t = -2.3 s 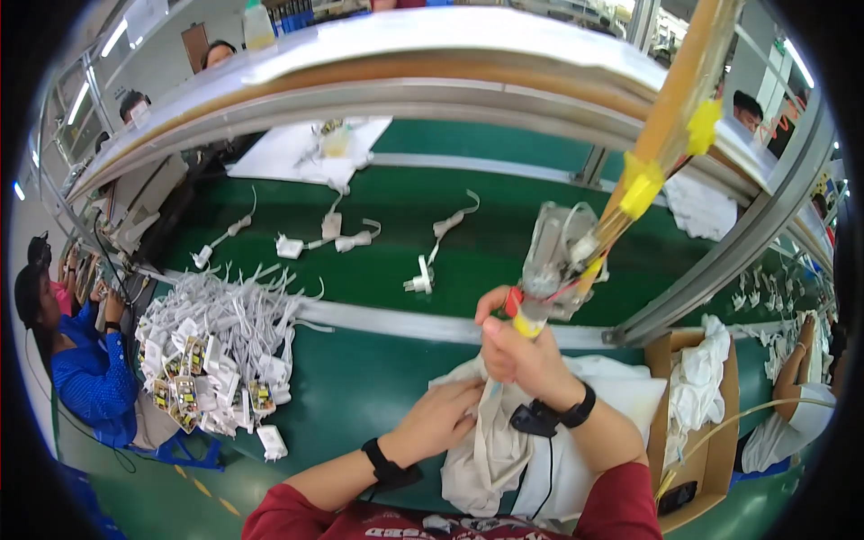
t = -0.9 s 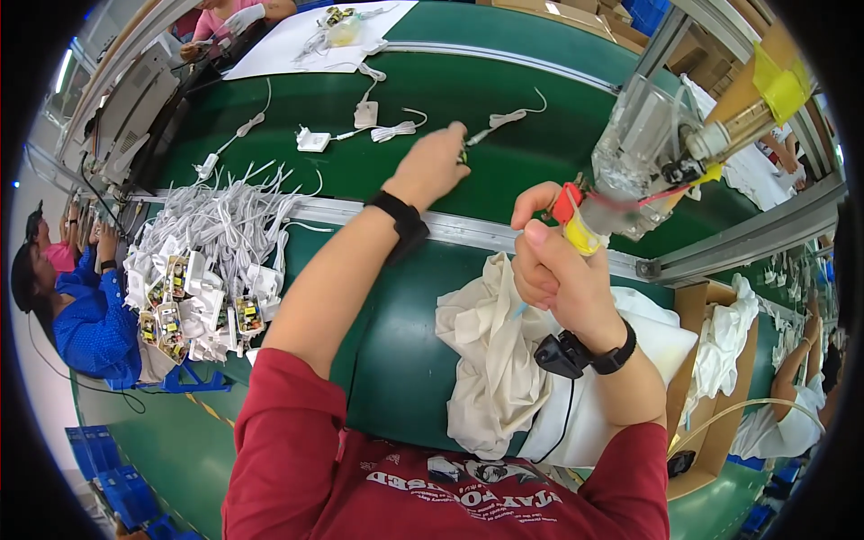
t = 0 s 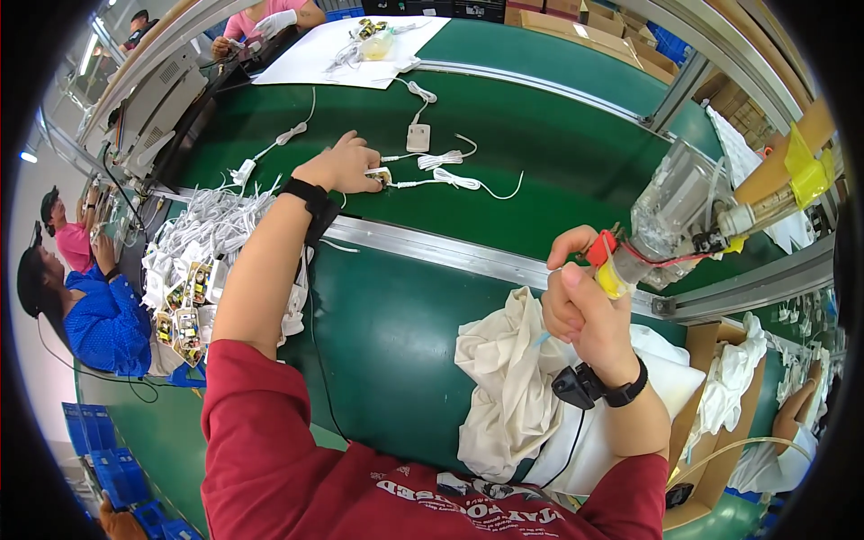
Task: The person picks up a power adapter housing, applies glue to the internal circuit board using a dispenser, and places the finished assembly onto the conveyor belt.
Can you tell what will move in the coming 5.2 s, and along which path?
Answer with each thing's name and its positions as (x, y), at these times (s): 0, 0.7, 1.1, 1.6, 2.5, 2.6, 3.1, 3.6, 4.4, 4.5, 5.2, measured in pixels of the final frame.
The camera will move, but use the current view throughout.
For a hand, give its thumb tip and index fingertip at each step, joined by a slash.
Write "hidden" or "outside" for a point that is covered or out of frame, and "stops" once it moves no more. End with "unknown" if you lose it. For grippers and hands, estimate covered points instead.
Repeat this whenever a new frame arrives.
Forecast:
glue dispenser with red switch and blue tip: (637, 254) (634, 254) (636, 257) (625, 249) (628, 251) (629, 254) (618, 268) (647, 240) (666, 235) (668, 242) (674, 238)
white power adapter with cord: (379, 177) (398, 195) (349, 244) (332, 337) stops
white power adapter with cord: (348, 167) hidden hidden (296, 341) (303, 352) stops
left hand: (376, 184)/(372, 167) (398, 208)/(386, 187) (370, 265)/(349, 245) (344, 347)/(320, 335) (504, 381)/(503, 375) (493, 365)/(502, 360) (518, 360)/(526, 344) (514, 351)/(516, 341) (537, 331)/(547, 316) (536, 338)/(545, 323) (509, 375)/(519, 352)
right hand: (568, 263)/(559, 261) (565, 256)/(554, 259) (570, 256)/(557, 261) (562, 256)/(546, 258) (565, 258)/(551, 258) (565, 261)/(551, 260) (548, 276)/(540, 274) (588, 250)/(578, 252) (613, 244)/(595, 245) (606, 249)/(588, 250) (613, 242)/(593, 240)

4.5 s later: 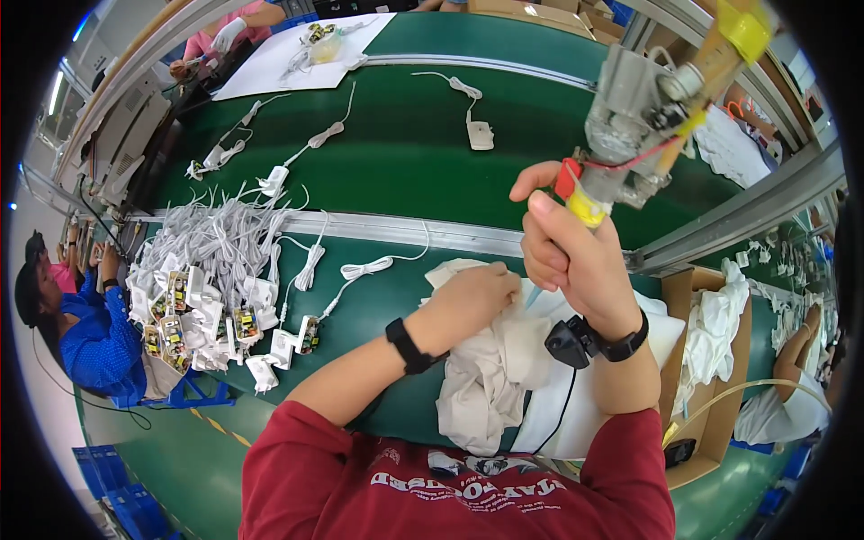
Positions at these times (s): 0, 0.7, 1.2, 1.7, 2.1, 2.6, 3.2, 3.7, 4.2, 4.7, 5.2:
glue dispenser with red switch and blue tip: (602, 180) (609, 176) (602, 180) (572, 192) (599, 174) (617, 165) (606, 173) (606, 168) (588, 179) (580, 184) (574, 184)
white power adapter with cord: (481, 135) (481, 135) (481, 135) (518, 125) (495, 209) (509, 268) (500, 257) (498, 252) (486, 235) stops
left hand: (502, 303)/(509, 287) (478, 341)/(486, 318) (479, 227)/(475, 209) (542, 149)/(528, 132) (492, 199)/(505, 199) (523, 292)/(538, 273) (520, 302)/(538, 273) (519, 297)/(536, 271) (507, 275)/(524, 254) (505, 267)/(526, 254) (505, 266)/(528, 254)
right hand: (536, 194)/(522, 199) (545, 187)/(528, 190) (537, 187)/(522, 186) (528, 207)/(520, 185) (553, 180)/(542, 171) (562, 162)/(555, 161) (551, 174)/(548, 168) (556, 168)/(550, 167) (544, 188)/(541, 184) (540, 195)/(534, 190) (536, 196)/(528, 191)

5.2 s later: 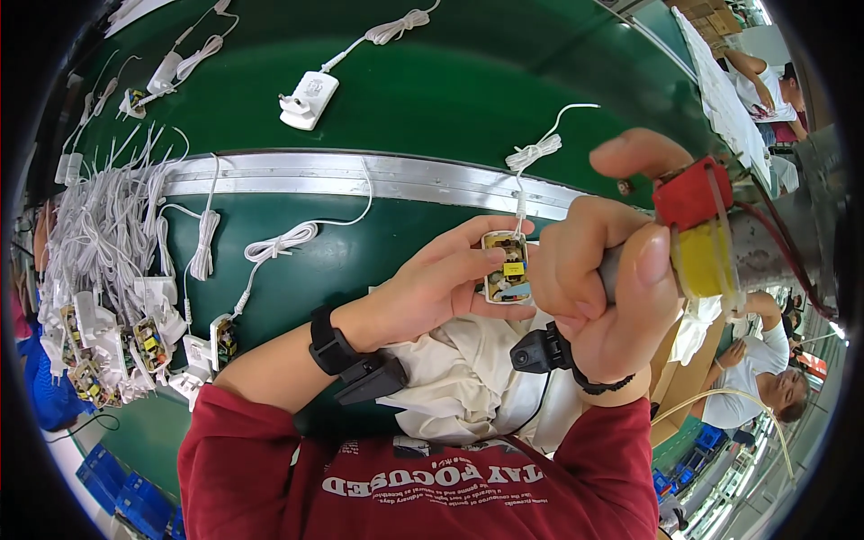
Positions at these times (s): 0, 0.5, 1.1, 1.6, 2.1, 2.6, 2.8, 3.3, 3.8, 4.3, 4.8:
glue dispenser with red switch and blue tip: (740, 248) (723, 228) (734, 222) (737, 193) (743, 201) (743, 230) (735, 228) (739, 227) (735, 245) (735, 235) (711, 219)
white power adapter with cord: (506, 267) (550, 209) (601, 135) (601, 135) (601, 135) (601, 135) (601, 135) (601, 135) (601, 135) hidden hidden
white power adapter with cord: (309, 100) (309, 100) (479, 157) (537, 289) (534, 282) (516, 254) (516, 255) (518, 255) (522, 267) (576, 167) (597, 124)
white power adapter with cord: (165, 74) (165, 74) (165, 74) (165, 74) (165, 74) (165, 74) (165, 74) (165, 74) (165, 74) (165, 74) (282, 24)
left hand: (501, 252)/(532, 228) (564, 164)/(571, 123) (455, 143)/(456, 130) (513, 292)/(533, 253) (510, 297)/(535, 259) (494, 258)/(516, 226) unknown
right hand: (665, 243)/(602, 175) (658, 231)/(580, 150) (665, 193)/(630, 183) (671, 151)/(643, 153) (664, 152)/(640, 152) (684, 183)/(629, 179) (667, 181)/(625, 191) (672, 204)/(623, 197) (675, 224)/(612, 197) (685, 205)/(603, 156) (639, 189)/(587, 167)

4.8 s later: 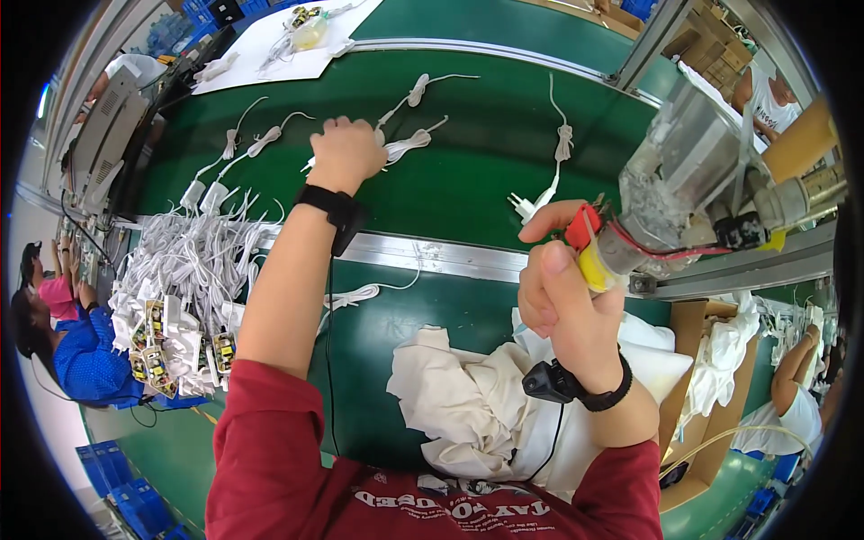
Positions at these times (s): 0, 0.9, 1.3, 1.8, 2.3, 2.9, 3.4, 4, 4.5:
glue dispenser with red switch and blue tip: (621, 250) (649, 224) (644, 229) (641, 241) (630, 245) (607, 251) (635, 244) (639, 238) (646, 225)
white power adapter with cord: (362, 140) (512, 324) (511, 322) (495, 301) (489, 294) (485, 290) (534, 228) (542, 222) (542, 222)
white power adapter with cord: (271, 165) (271, 165) (271, 165) (271, 165) (271, 165) (271, 165) (271, 165) (448, 187) (504, 327)
left hand: (373, 136)/(355, 123) (525, 344)/(538, 310) (520, 346)/(538, 311) (509, 321)/(524, 294) (506, 316)/(524, 292) (504, 306)/(529, 290) (565, 256)/(569, 218) (449, 194)/(445, 177) (516, 345)/(527, 321)
right hand: (551, 240)/(534, 235) (592, 211)/(581, 215) (598, 206)/(577, 223) (605, 221)/(570, 225) (581, 249)/(563, 250) (573, 244)/(545, 237) (600, 224)/(553, 219) (581, 223)/(552, 220) (613, 206)/(568, 212)

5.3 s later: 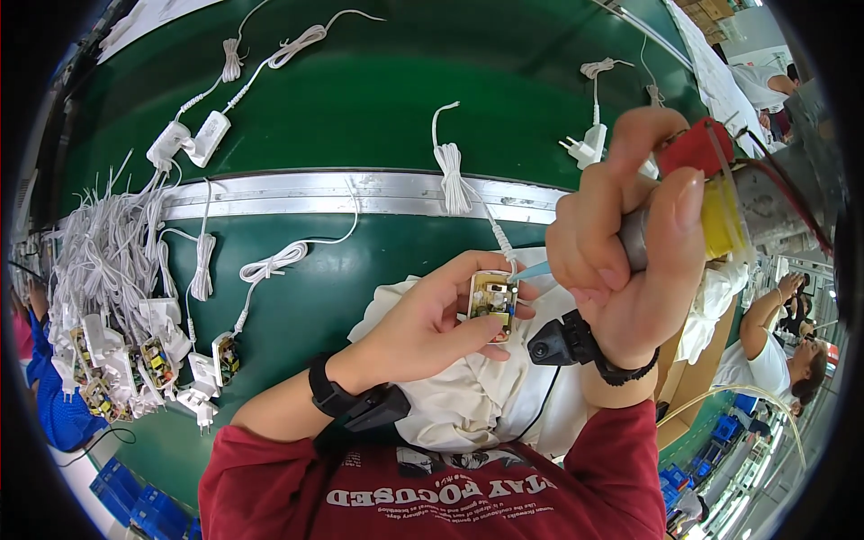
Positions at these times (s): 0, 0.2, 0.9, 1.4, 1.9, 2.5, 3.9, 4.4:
glue dispenser with red switch and blue tip: (756, 211) (765, 221) (753, 251) (733, 273) (748, 259) (741, 248) (773, 231) (764, 266)
white power adapter with cord: (491, 305) (483, 299) (460, 290) (463, 296) (493, 273) (563, 154) stops
white power adapter with cord: (208, 138) (208, 138) (208, 138) (208, 138) (208, 138) (280, 120) (481, 317) (448, 312)
left hand: (499, 320)/(520, 270) (493, 309)/(513, 259) (478, 280)/(499, 240) (480, 276)/(504, 240) (512, 248)/(528, 209) (321, 127)/(302, 104) (495, 323)/(519, 280) (473, 285)/(501, 247)
right hand: (717, 151)/(625, 154) (724, 165)/(618, 156) (701, 236)/(604, 202) (663, 245)/(565, 211) (695, 227)/(582, 192) (663, 217)/(573, 178) (733, 183)/(616, 159) (719, 264)/(607, 208)

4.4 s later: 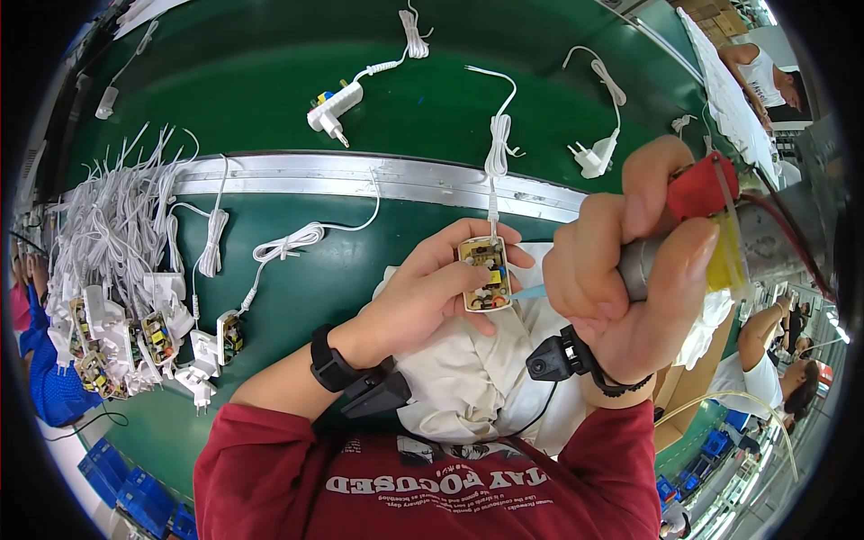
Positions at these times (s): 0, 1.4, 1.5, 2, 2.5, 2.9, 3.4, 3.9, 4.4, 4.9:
glue dispenser with red switch and blue tip: (756, 243) (745, 241) (748, 238) (769, 211) (756, 207) (755, 210) (749, 237) (749, 235) (741, 264) (748, 253)
white power adapter with cord: (485, 274) (576, 137) (582, 128) stops
white power adapter with cord: (335, 108) (335, 108) (335, 108) (466, 230) (506, 295) (505, 298) (482, 272) (480, 272) (495, 283) (501, 259)
left hand: (485, 272)/(513, 238) (543, 152)/(549, 117) (506, 118)/(505, 87) (465, 213)/(462, 193) (507, 308)/(527, 267) (506, 313)/(526, 269) (486, 270)/(506, 237) (483, 272)/(507, 234) (489, 288)/(522, 238) (496, 263)/(522, 212)
right hand: (717, 237)/(621, 195) (713, 225)/(602, 172) (711, 212)/(604, 167) (740, 167)/(634, 137) (727, 160)/(630, 154) (723, 156)/(636, 165) (731, 220)/(623, 185) (722, 216)/(618, 183) (702, 269)/(599, 206) (712, 242)/(601, 167)

